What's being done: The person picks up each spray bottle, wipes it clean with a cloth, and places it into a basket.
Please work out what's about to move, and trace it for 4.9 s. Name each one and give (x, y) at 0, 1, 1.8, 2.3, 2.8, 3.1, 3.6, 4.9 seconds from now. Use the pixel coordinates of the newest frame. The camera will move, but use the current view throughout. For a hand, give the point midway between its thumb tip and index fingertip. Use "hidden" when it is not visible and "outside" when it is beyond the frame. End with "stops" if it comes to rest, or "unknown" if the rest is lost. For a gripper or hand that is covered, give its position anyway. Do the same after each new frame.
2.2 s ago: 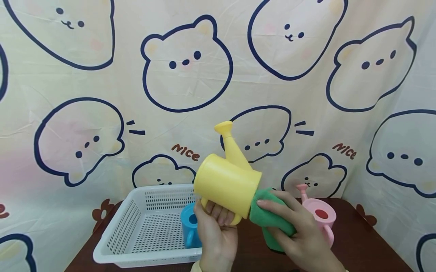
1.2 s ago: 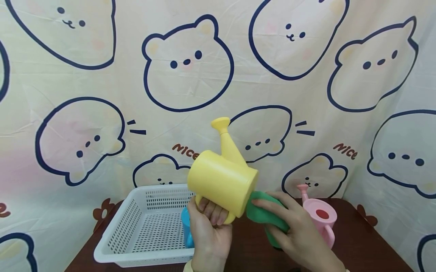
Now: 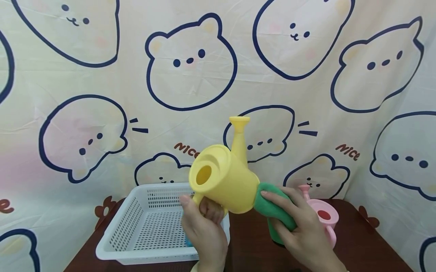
yellow watering can: (225, 180) (208, 174) (170, 208) (169, 222) stops
pink watering can: (325, 219) (325, 219) (325, 219) (325, 219) (325, 219) (325, 219) (325, 219) (319, 212)
green cloth: (275, 209) (257, 218) (274, 212) (285, 209) (308, 203) (364, 199) (383, 202) (383, 203)
left hand: (190, 205) (178, 195) (154, 205) (155, 224) (161, 212) (245, 212) (327, 236) (314, 232)
right hand: (261, 205) (244, 220) (259, 211) (272, 207) (295, 194) (355, 184) (381, 187) (383, 187)

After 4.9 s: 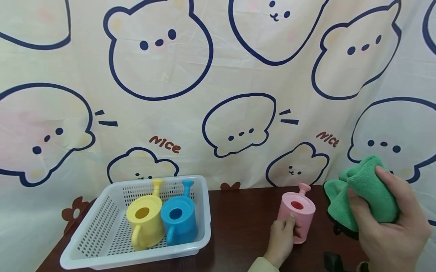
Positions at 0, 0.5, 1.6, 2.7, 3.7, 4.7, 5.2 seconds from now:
pink watering can: (296, 216) (292, 209) (264, 203) (221, 206) (224, 204) (215, 198) (209, 195)
green cloth: (361, 195) (364, 196) (351, 195) (288, 195) (270, 200) (262, 203) (258, 205)
left hand: (295, 222) (283, 210) (233, 198) (187, 194) (196, 198) (188, 197) (181, 196)
right hand: (361, 179) (364, 180) (350, 180) (278, 182) (257, 188) (247, 193) (243, 195)

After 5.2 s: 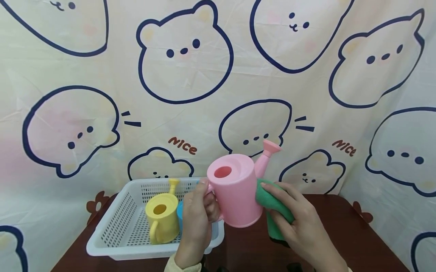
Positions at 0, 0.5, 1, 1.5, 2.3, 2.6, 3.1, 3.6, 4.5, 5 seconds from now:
pink watering can: (235, 190) (228, 184) (223, 181) (220, 179) (221, 180) (226, 182) (232, 184) (235, 186) (233, 185) (224, 180)
green cloth: (275, 207) (272, 209) (269, 209) (264, 205) (262, 203) (265, 202) (268, 199) (272, 197) (268, 197) (263, 201)
left hand: (201, 193) (194, 191) (190, 191) (189, 191) (193, 192) (199, 194) (207, 195) (212, 195) (211, 196) (201, 196)
right hand: (260, 196) (258, 198) (255, 200) (250, 197) (248, 194) (251, 192) (255, 189) (259, 188) (255, 192) (249, 195)

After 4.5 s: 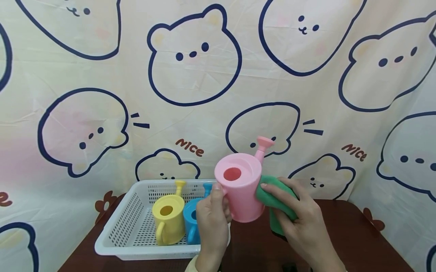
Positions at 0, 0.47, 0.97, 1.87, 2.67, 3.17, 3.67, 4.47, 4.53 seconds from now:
pink watering can: (240, 187) (231, 182) (223, 178) (231, 181) (239, 183) (236, 180) (228, 175) (218, 174) (216, 175)
green cloth: (277, 201) (271, 204) (267, 205) (269, 203) (273, 199) (271, 198) (263, 203) (258, 205) (258, 206)
left hand: (218, 198) (209, 198) (199, 198) (213, 197) (225, 199) (230, 200) (224, 200) stops
right hand: (263, 195) (257, 198) (253, 199) (255, 197) (260, 192) (257, 192) (250, 197) (244, 200) (244, 200)

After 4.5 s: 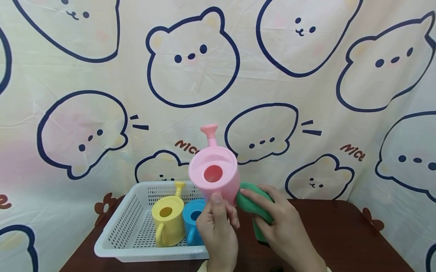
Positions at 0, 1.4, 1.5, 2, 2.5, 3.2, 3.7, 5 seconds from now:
pink watering can: (215, 175) (223, 177) (226, 179) (233, 180) (232, 181) (225, 179) (220, 179) (226, 191)
green cloth: (256, 206) (259, 205) (260, 204) (264, 202) (261, 202) (253, 209) (254, 210) (275, 209)
left hand: (221, 203) (219, 203) (222, 203) (234, 202) (234, 200) (213, 195) (194, 191) (182, 193)
right hand: (243, 201) (246, 200) (247, 199) (251, 194) (247, 199) (241, 213) (242, 213) (259, 200)

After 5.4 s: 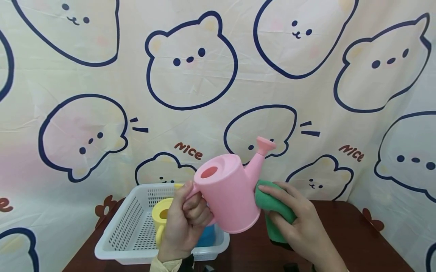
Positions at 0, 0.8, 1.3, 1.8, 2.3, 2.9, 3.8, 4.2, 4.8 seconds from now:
pink watering can: (228, 193) (236, 197) (238, 199) (235, 196) (231, 192) (248, 198) (243, 199) (237, 198) (236, 208)
green cloth: (275, 207) (278, 203) (281, 202) (278, 203) (275, 206) (287, 196) (292, 194) (287, 203) (289, 223)
left hand: (185, 195) (200, 201) (204, 205) (199, 202) (195, 201) (216, 210) (206, 205) (192, 201) (189, 200)

